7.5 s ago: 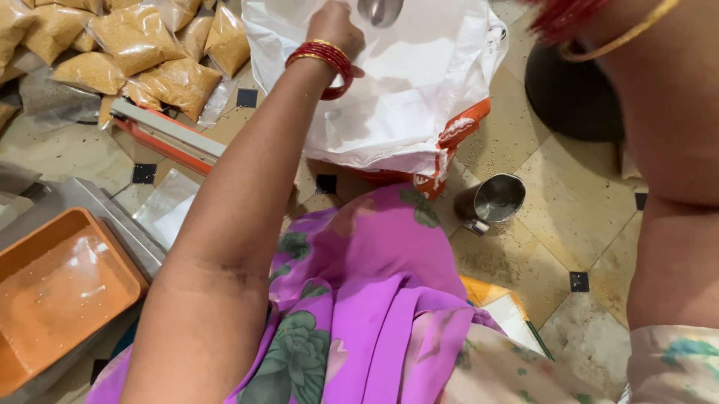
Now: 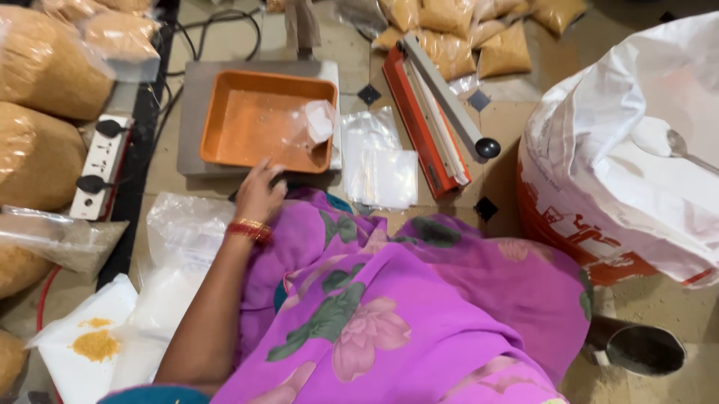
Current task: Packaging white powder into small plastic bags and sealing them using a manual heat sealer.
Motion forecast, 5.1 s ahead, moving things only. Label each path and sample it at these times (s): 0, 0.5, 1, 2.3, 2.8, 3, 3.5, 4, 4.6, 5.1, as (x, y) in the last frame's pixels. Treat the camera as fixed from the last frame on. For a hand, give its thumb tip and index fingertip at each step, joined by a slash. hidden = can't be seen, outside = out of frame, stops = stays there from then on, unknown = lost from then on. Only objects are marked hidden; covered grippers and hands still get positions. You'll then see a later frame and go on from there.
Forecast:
long metal spoon: hidden hidden (490, 123) hidden (630, 157) (658, 152) outside (401, 125) (318, 115) (674, 90)
left hand: (281, 183)/(275, 167) (229, 235)/(218, 256) (250, 259)/(231, 270) (242, 260)/(225, 267) (239, 259)/(223, 268) (237, 256)/(219, 266) (246, 260)/(227, 268) (254, 265)/(235, 276) (252, 264)/(235, 275) (203, 292)/(210, 266)

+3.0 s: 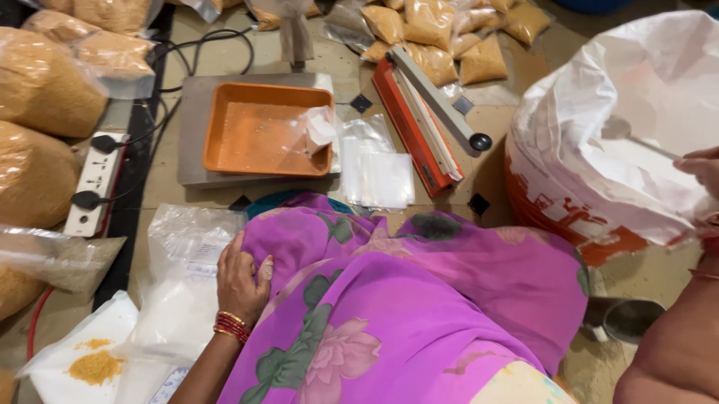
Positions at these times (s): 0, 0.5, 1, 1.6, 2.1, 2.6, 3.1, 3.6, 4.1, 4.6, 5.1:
long metal spoon: (649, 146) (708, 120) (433, 124) (347, 120) (665, 87) (644, 187) (635, 153) stops
small plastic bag of white powder: (318, 130) (318, 130) (318, 130) (318, 130) (318, 130) (318, 130) (318, 130) (321, 112) (375, 145) (400, 171) (391, 162)
left hand: (270, 259)/(253, 271) (278, 264)/(258, 274) (286, 268)/(267, 281) (286, 267)/(268, 280) (222, 305)/(228, 278) (263, 337)/(250, 304) (303, 192)/(295, 167) (321, 129)/(320, 129) (368, 141)/(366, 138) (378, 163)/(385, 168) (383, 167)/(387, 171)
right hand: (672, 164)/(665, 175) outside (477, 137)/(477, 130) (375, 142)/(369, 136) (690, 153)/(685, 153) (680, 189)/(697, 189) (481, 264)/(491, 233) (456, 245)/(461, 223) (413, 158)/(399, 125) (423, 180)/(422, 179) (395, 163)/(394, 153)

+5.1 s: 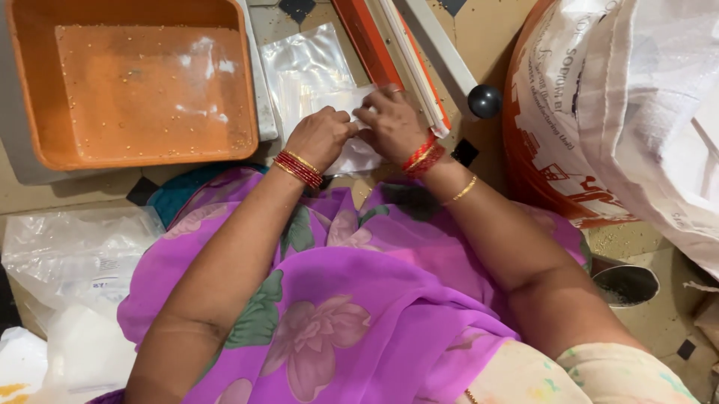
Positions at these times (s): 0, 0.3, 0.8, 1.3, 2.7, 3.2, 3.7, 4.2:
small plastic bag of white powder: (355, 126) (369, 131) (364, 127) (377, 142) (377, 108) (388, 97) stops
orange heat sealer with grey lever: (407, 54) (407, 54) (407, 54) (407, 54) (407, 54) (407, 54) (388, 41) (380, 42)
left hand: (344, 132)/(349, 136) (348, 131)/(348, 134) (348, 133)/(352, 136) (357, 137)/(345, 136) (357, 98)/(333, 98) (383, 107)/(375, 99) (387, 104)/(375, 99) (382, 102)/(357, 94)
right hand: (360, 130)/(359, 114) (384, 122)/(393, 121) (358, 147)/(359, 139) (405, 149)/(402, 138) (396, 100)/(403, 102) (413, 87)/(409, 95) (443, 83)/(449, 62) (433, 75)/(439, 73)

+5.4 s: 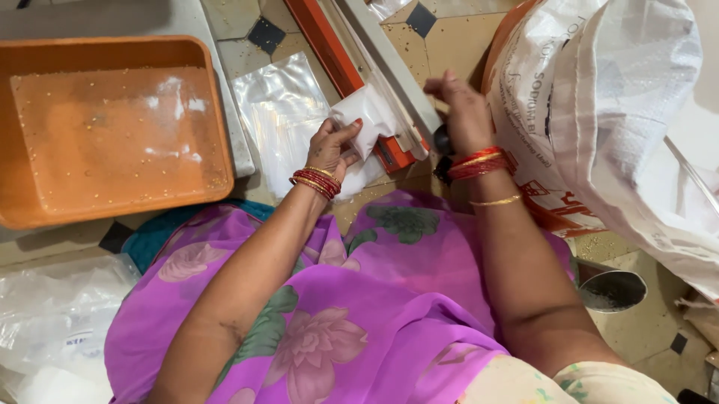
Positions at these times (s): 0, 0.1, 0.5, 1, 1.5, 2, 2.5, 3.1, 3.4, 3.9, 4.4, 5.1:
small plastic bag of white powder: (365, 117) (365, 117) (362, 111) (349, 136) (335, 162) (327, 181) (336, 205) stops
empty clear plastic bag: hidden hidden hidden hidden hidden hidden hidden hidden (301, 140) (320, 130) (345, 153) (347, 167)
orange heat sealer with grey lever: (365, 62) (366, 79) stops
left hand: (357, 124)/(352, 118) (361, 125)/(351, 115) (366, 124)/(351, 110) (343, 152)/(323, 128) (329, 159)/(325, 156) (252, 105)/(243, 89) (223, 90)/(209, 78) (233, 93)/(223, 76) (227, 91)/(219, 76) (235, 93)/(229, 79) (241, 89)/(235, 78) (260, 96)/(256, 88)
right hand: (453, 72)/(428, 89) (472, 64)/(443, 65) (391, 115)/(390, 101) (360, 140)/(352, 127) (338, 166)/(332, 147) (326, 193)/(323, 185) (316, 136)/(327, 111) (297, 154)/(310, 101) (296, 176)/(296, 117) (342, 129)/(347, 111) (370, 156)/(370, 148) (396, 165)/(398, 168)

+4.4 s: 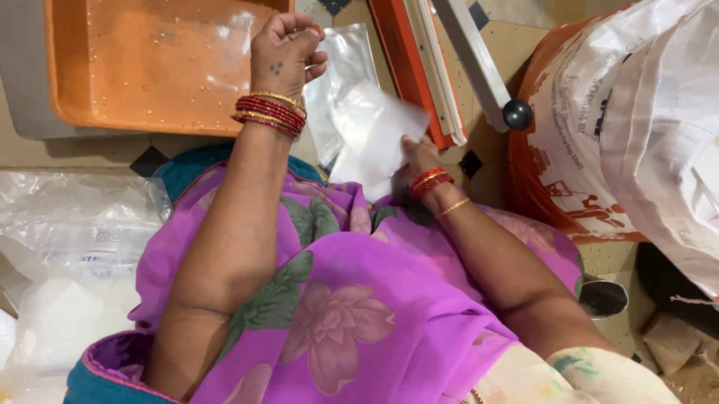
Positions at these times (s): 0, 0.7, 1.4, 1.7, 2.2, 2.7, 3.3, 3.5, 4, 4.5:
empty clear plastic bag: (380, 126) (384, 137) (388, 126) (387, 123) (392, 135) (397, 133) (388, 112) (396, 121) (395, 119) (521, 86)
left hand: (315, 32)/(310, 20) (331, 43)/(327, 36) (383, 105)/(382, 107) (379, 109)/(379, 81) (388, 131)/(380, 128) (404, 142)/(373, 131) (394, 116)/(383, 118) (400, 127)/(386, 113) (384, 147)/(395, 132) (554, 141)/(518, 92)
right hand: (404, 132)/(404, 125) (432, 142)/(434, 146) (415, 128)/(421, 114) (433, 111)/(436, 112) (410, 123)/(417, 122) (417, 110)/(426, 108) (504, 136)/(518, 120) (708, 139)/(712, 153) (679, 161)/(684, 157) (664, 206)/outside

